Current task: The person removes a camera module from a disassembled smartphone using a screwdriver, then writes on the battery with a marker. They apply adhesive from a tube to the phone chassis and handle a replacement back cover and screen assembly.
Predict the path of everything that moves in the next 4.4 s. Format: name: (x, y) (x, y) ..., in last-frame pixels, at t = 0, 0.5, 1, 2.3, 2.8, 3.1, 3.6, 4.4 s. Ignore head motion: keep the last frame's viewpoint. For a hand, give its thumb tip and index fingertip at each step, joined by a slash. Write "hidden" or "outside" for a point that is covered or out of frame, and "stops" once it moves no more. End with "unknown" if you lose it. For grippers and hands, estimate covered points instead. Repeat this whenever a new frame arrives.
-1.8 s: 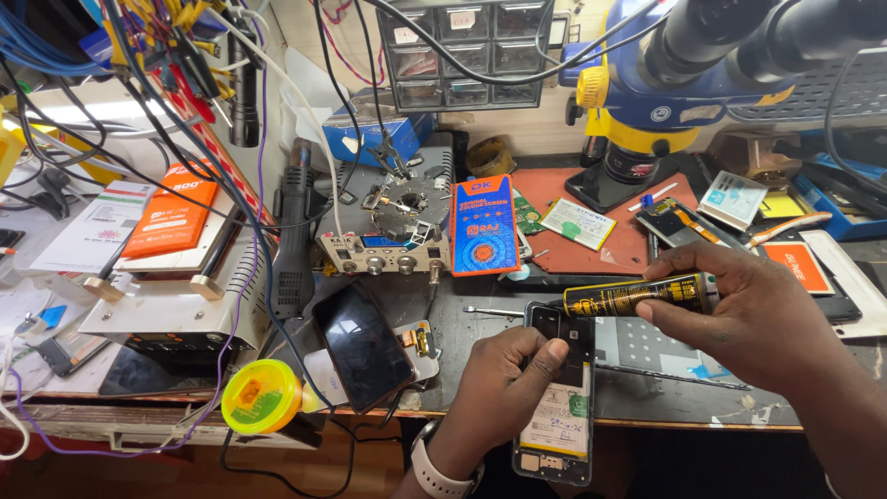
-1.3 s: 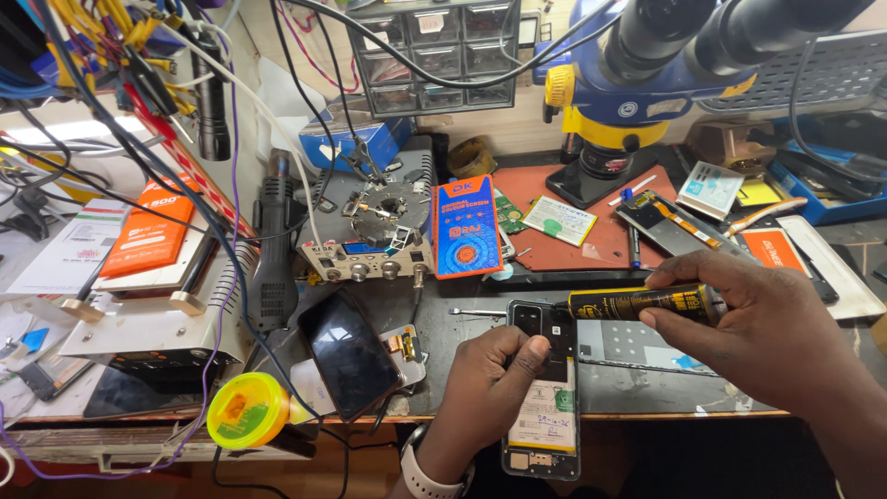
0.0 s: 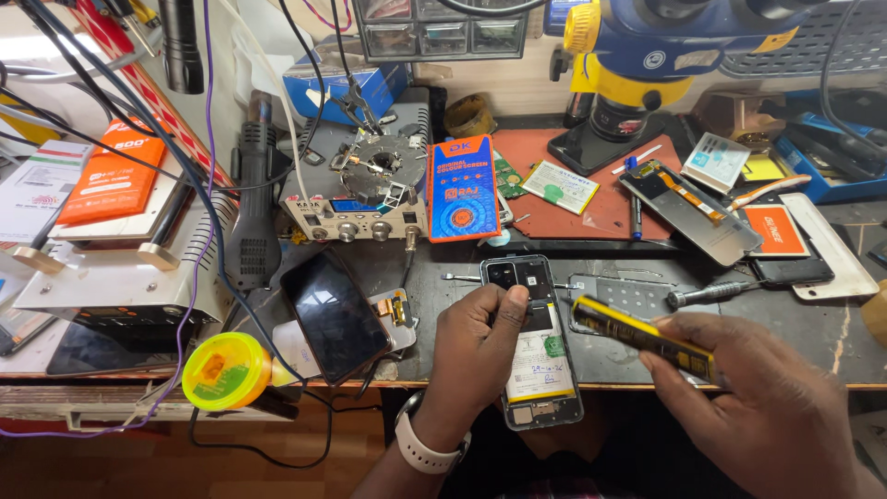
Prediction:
black and yellow adhesive tube: (643, 338) (639, 327) (642, 352) (686, 433) (646, 387) (636, 383) (657, 388) (681, 338)
smartphone with removable back: (531, 341) (532, 341) (531, 340) (526, 324) (520, 301) stops
left hand: (525, 292)/(516, 329) (525, 294)/(515, 328) (527, 293)/(514, 330) (509, 285)/(511, 314) (499, 281)/(509, 310) stops
right hand: (654, 366)/(677, 326) (646, 349)/(670, 312) (649, 379)/(671, 338) (709, 467)/(711, 417) (665, 404)/(692, 362) (652, 400)/(677, 360) (671, 399)/(701, 357) (692, 346)/(724, 311)

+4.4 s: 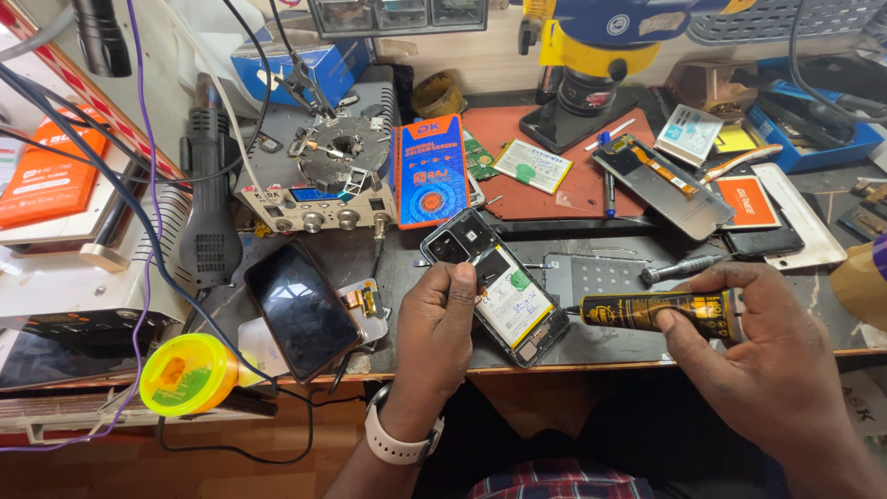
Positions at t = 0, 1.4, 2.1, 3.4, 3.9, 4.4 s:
black and yellow adhesive tube: (656, 313) (554, 193) (524, 252) (583, 337) (607, 369) (653, 335)
left hand: (468, 268)/(484, 295) (470, 271)/(499, 289) (442, 270)/(486, 274) (429, 269)/(472, 264) stops
right hand: (666, 320)/(697, 284) (556, 196)/(588, 154) (535, 263)/(556, 215) (592, 354)/(616, 303) (621, 386)/(646, 334) (661, 342)/(694, 302)

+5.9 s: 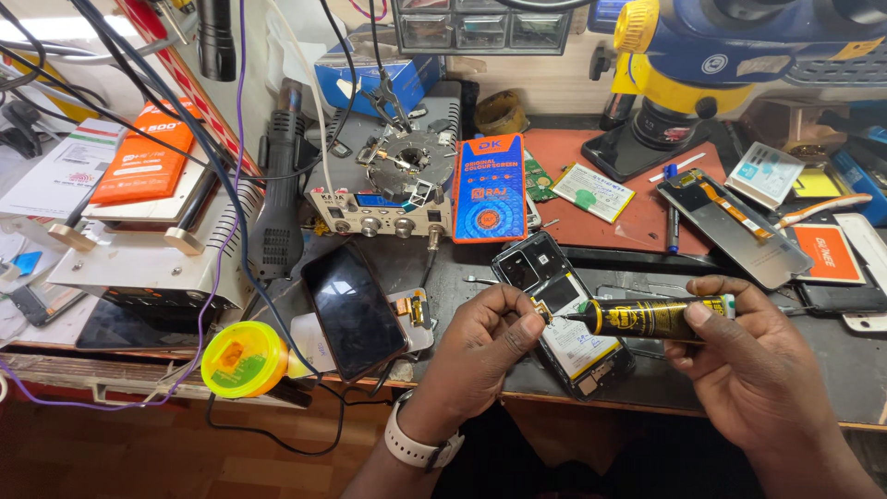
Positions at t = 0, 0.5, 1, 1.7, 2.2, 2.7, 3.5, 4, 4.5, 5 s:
black and yellow adhesive tube: (654, 317) (661, 320) (695, 328) (711, 338) (707, 339) (708, 339) (692, 273) (597, 175) stops
light blue phone back cover: (657, 308) (657, 308) (657, 308) (657, 308) (657, 308) (657, 308) (657, 308) (657, 308) (657, 308) (677, 340)
left hand: (535, 321)/(534, 320) (542, 327)/(541, 323) (570, 351)/(559, 338) (576, 353)/(570, 340) (575, 354)/(566, 344) (576, 355)/(566, 341) (529, 333)/(525, 297) (488, 314)/(469, 248) (487, 307)/(456, 244) (483, 292)/(466, 239)
right hand: (703, 311)/(694, 289) (709, 314)/(697, 289) (748, 324)/(730, 296) (763, 331)/(748, 304) (757, 332)/(744, 303) (758, 334)/(745, 305) (735, 287)/(733, 262) (632, 217)/(673, 162) (738, 325)/(784, 275) (719, 430)/(713, 373)

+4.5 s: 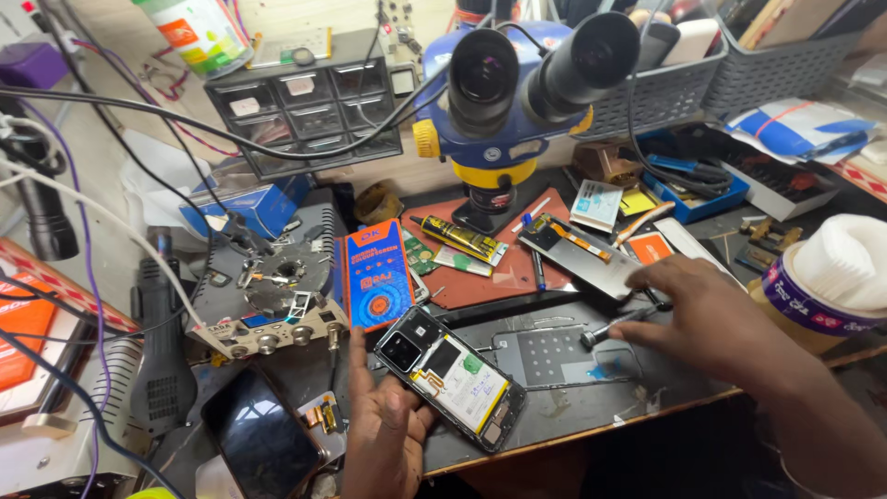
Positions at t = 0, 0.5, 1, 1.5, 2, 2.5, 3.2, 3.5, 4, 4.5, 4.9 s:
smartphone with removable back: (452, 378) (447, 377) (450, 375) (448, 376) (449, 379) (451, 381) (444, 370) (448, 374) (456, 379) (486, 436) (487, 431)
light blue phone back cover: (565, 358) (572, 363) (587, 371) (638, 312) (601, 363) (557, 356) (446, 364) (449, 369) (456, 378) (486, 436) (487, 431)
silver precision screwdriver: (619, 324) (619, 324) (627, 333) (595, 305) (591, 318) (585, 337) stops
left hand: (389, 391)/(359, 332) (380, 377)/(364, 327) (382, 372)/(374, 325) (381, 371)/(373, 325) (381, 370)/(377, 325) (387, 377)/(378, 332) (358, 360)/(391, 317) (368, 362)/(393, 324) (409, 364)/(405, 330) (417, 367)/(439, 376) (426, 376)/(447, 376)
right hand: (615, 334)/(635, 281) (634, 434)/(613, 382) (659, 422)/(639, 394) (690, 294)/(682, 284) (549, 311)/(547, 269) (551, 404)/(586, 333) (463, 413)/(458, 348) (464, 419)/(461, 354) (473, 411)/(475, 342) (476, 349)/(476, 362) (484, 333)/(490, 349)

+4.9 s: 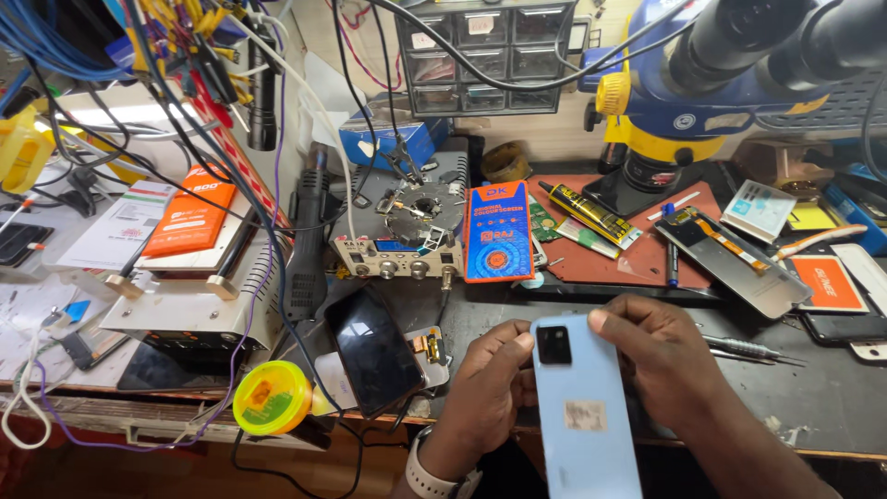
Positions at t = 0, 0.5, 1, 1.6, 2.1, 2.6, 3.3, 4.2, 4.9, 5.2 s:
smartphone with removable back: (585, 412) (574, 365) (582, 346) (586, 314) (574, 366) (569, 361) (561, 372) (573, 386) (558, 382) (549, 382)
light blue phone back cover: (585, 412) (574, 365) (582, 346) (586, 314) (577, 362) hidden hidden hidden hidden hidden
left hand: (531, 342)/(551, 348) (526, 336)/(544, 330) (547, 349)/(562, 353) (566, 367)/(574, 337) (538, 346)/(547, 303) (539, 338)/(541, 310) (561, 381)/(569, 357) (575, 394)/(580, 359) (563, 396)/(568, 363) (556, 397)/(561, 371)
right hand: (599, 316)/(600, 334) (613, 376)/(592, 369) (626, 356)/(602, 347) (627, 364)/(601, 333) (636, 395)/(588, 374) (626, 398)/(612, 379) (608, 416)/(601, 350) (622, 428)/(613, 361) (609, 439)/(594, 372) (603, 438)/(589, 374)

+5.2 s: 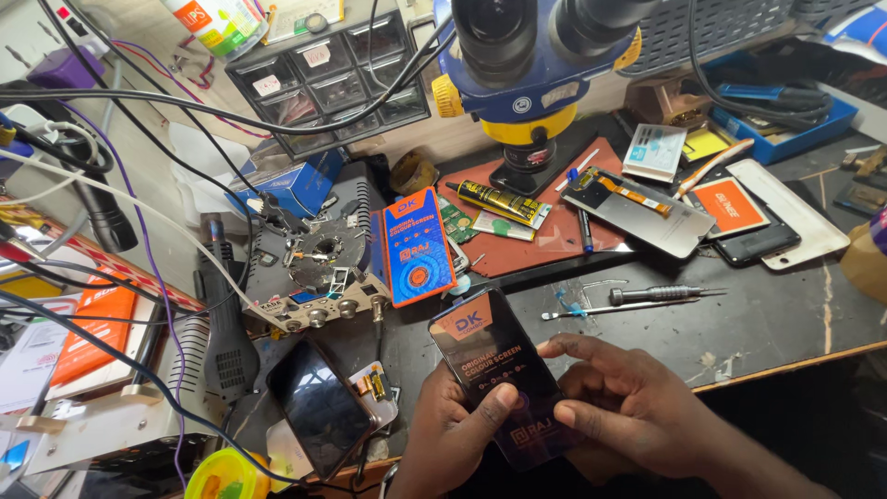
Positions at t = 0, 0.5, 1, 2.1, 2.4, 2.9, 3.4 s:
smartphone with removable back: (502, 377) (503, 375) (500, 377) (526, 364) (520, 362) (514, 360) (507, 355)
left hand: (507, 392)/(512, 362) (503, 389)/(503, 356) (501, 389)/(500, 360) (520, 380)/(526, 352) (517, 378)/(526, 350) (514, 374)/(520, 350) (508, 366)/(512, 341)
right hand: (565, 415)/(540, 355) (560, 414)/(534, 356) (554, 415)/(528, 355) (591, 394)/(568, 334) (587, 395)/(559, 332) (574, 389)/(547, 331) (563, 386)/(536, 325)

